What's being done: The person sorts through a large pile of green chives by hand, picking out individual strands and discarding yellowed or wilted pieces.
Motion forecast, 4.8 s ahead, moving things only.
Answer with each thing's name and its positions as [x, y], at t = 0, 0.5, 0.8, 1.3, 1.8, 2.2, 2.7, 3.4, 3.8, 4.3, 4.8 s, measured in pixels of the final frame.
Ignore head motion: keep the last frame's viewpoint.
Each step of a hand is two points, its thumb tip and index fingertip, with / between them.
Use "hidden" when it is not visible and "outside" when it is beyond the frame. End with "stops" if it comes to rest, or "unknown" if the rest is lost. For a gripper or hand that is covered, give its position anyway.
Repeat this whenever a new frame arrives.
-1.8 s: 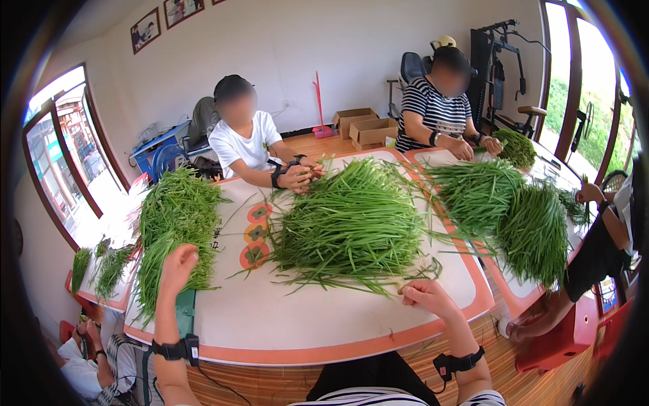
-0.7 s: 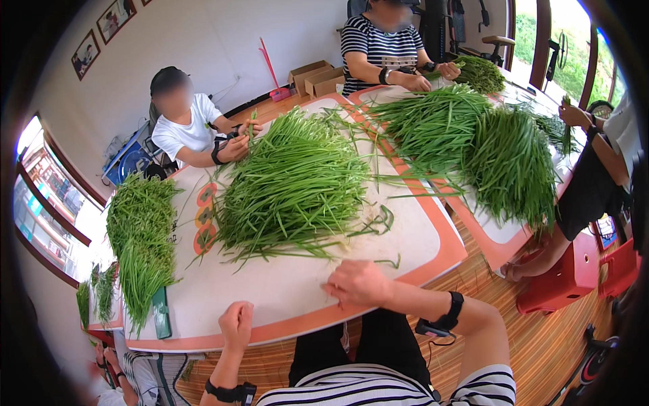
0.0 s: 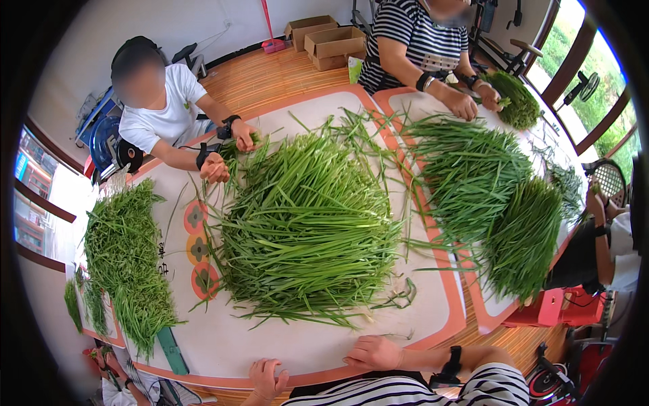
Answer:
small bunch of green chives: hidden hidden hidden hidden hidden [300, 307] [322, 282] [312, 296] [317, 305] [313, 300] [315, 288]
left hand: [284, 369]/[279, 365] [286, 355]/[281, 351] [313, 346]/[305, 338] [322, 327]/[315, 312] [325, 289]/[326, 284] [309, 305]/[309, 302] [331, 279]/[330, 270] [319, 293]/[324, 292] [329, 299]/[334, 302] [317, 297]/[326, 300] [323, 283]/[319, 275]
right hand: [350, 361]/[356, 357] [347, 311]/[348, 308] [374, 229]/[374, 221] [384, 223]/[384, 222] [355, 267]/[354, 264] [375, 231]/[377, 227] [348, 283]/[350, 276] [344, 290]/[345, 282] [348, 276]/[351, 267] [365, 245]/[366, 233] [338, 294]/[342, 285]

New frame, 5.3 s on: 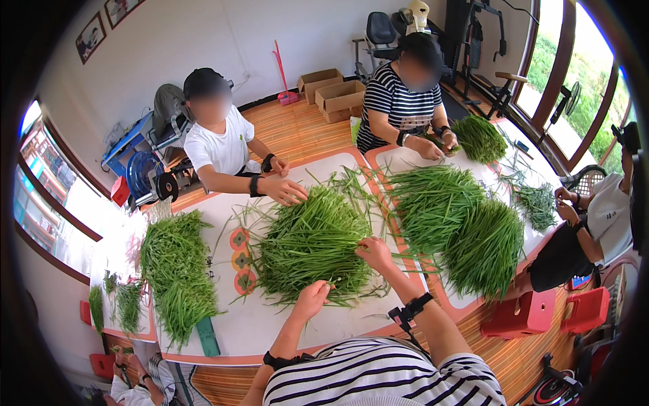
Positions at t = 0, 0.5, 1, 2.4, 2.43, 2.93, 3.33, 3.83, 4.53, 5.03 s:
small bunch of green chives: [323, 289] [319, 282] [320, 296] [311, 287] [310, 288] [312, 292] [316, 299] [314, 314] [313, 289] [320, 305]
left hand: [328, 286]/[333, 286] [325, 281]/[325, 277] [327, 292]/[328, 291] [314, 284]/[314, 284] [312, 285]/[313, 285] [315, 289]/[315, 289] [323, 295]/[322, 299] [330, 300]/[332, 306] [318, 286]/[321, 288] [332, 297]/[333, 301]
right hand: [358, 248]/[361, 246] [352, 267]/[354, 266] [337, 288]/[340, 283] [342, 295]/[348, 293] [343, 297]/[349, 295] [337, 308]/[339, 307] [342, 303]/[342, 303] [337, 297]/[339, 294] [354, 268]/[356, 266] [340, 293]/[341, 288]

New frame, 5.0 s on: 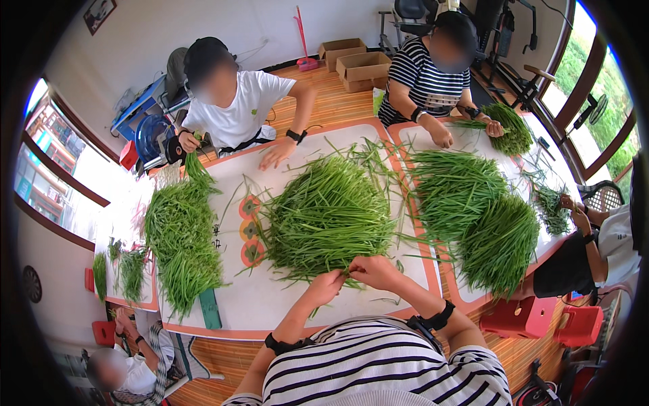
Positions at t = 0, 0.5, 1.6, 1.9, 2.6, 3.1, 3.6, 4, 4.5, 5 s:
small bunch of green chives: [331, 284] [325, 282] [330, 274] [330, 275] [325, 286] [324, 283] [324, 268] [330, 274] [333, 283] [330, 285]
left hand: [343, 277]/[344, 280] [335, 276]/[337, 278] [340, 265]/[339, 266] [336, 268]/[334, 275] [337, 274]/[341, 279] [334, 271]/[339, 275] [330, 263]/[333, 261] [336, 271]/[338, 273] [339, 268]/[343, 275] [340, 271]/[343, 277]
right hand: [352, 275]/[354, 269] [362, 251]/[365, 245] [349, 269]/[351, 263] [352, 267]/[351, 262] [361, 247]/[363, 243] [368, 232]/[368, 227] [356, 263]/[358, 260] [348, 269]/[350, 263] [345, 272]/[347, 266] [350, 270]/[351, 262]

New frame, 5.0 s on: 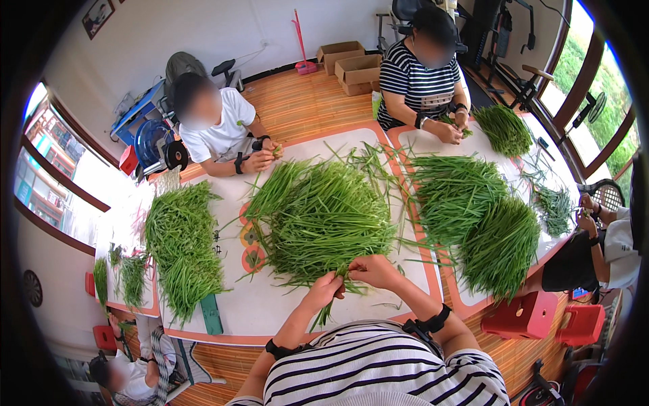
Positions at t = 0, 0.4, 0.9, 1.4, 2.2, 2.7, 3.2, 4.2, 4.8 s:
small bunch of green chives: [332, 290] [332, 290] [333, 291] [335, 289] [327, 295] [324, 295] [326, 273] [325, 283] [329, 282]
left hand: [341, 277]/[344, 282] [342, 277]/[345, 283] [342, 279]/[346, 285] [342, 279]/[347, 283] [336, 284]/[340, 286] [333, 282]/[338, 285] [331, 266]/[333, 265] [333, 275]/[336, 277] [335, 273]/[333, 271]
right hand: [352, 275]/[352, 268] [347, 278]/[345, 266] [356, 303]/[335, 289] [304, 354]/[277, 364] [360, 231]/[360, 230] [357, 228]/[357, 226] [361, 250]/[364, 248] [360, 235]/[360, 232] [343, 284]/[346, 280]

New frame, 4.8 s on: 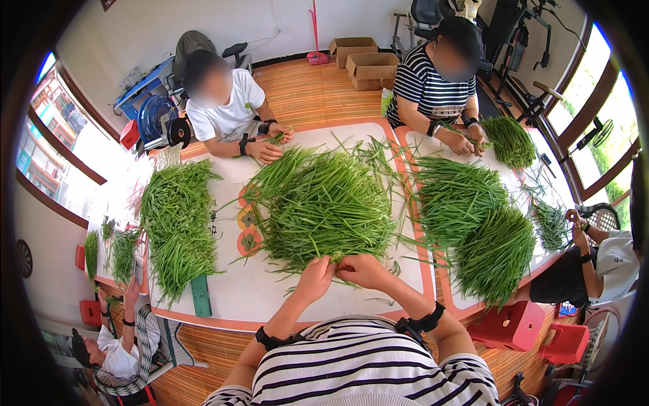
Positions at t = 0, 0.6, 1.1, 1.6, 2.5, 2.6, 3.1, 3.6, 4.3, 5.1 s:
small bunch of green chives: [327, 271] [322, 275] [321, 288] [322, 283] [323, 283] [323, 283] [321, 282] [317, 277] [326, 283] [321, 294]
left hand: [333, 263]/[331, 261] [330, 269]/[326, 270] [337, 275]/[339, 280] [336, 272]/[339, 277] [337, 271]/[338, 275] [336, 270]/[336, 275] [335, 269]/[335, 274] [329, 264]/[329, 267] [335, 268]/[333, 273] [337, 270]/[343, 277]
right hand: [341, 274]/[343, 271] [343, 272]/[346, 270] [348, 265]/[349, 262] [363, 239]/[366, 237] [342, 275]/[348, 273] [344, 270]/[349, 268] [371, 226]/[372, 220] [359, 244]/[362, 242] [345, 264]/[346, 257] [342, 267]/[342, 264]

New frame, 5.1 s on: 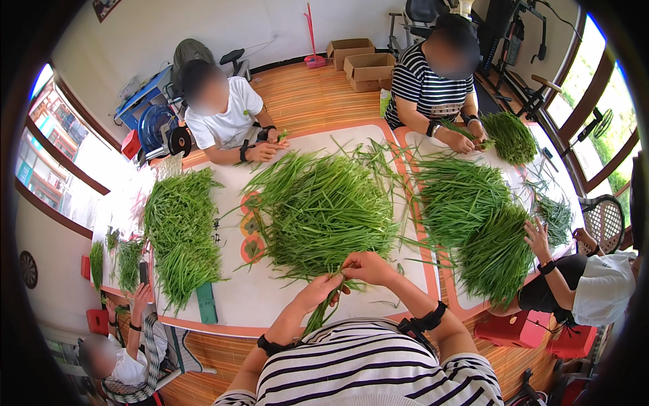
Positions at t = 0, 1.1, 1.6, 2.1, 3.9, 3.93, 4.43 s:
small bunch of green chives: [324, 298] [326, 294] [322, 285] [329, 278] [329, 281] [329, 282] [323, 290]
left hand: [340, 274]/[346, 281] [340, 274]/[343, 281] [331, 264]/[336, 270] [341, 272]/[337, 273] [339, 273]/[339, 274] stops
right hand: [344, 271]/[345, 269] [369, 223]/[371, 221] [362, 252]/[362, 255] [354, 277]/[353, 274] [346, 275]/[349, 272] [347, 275]/[349, 272] [365, 214]/[367, 210]

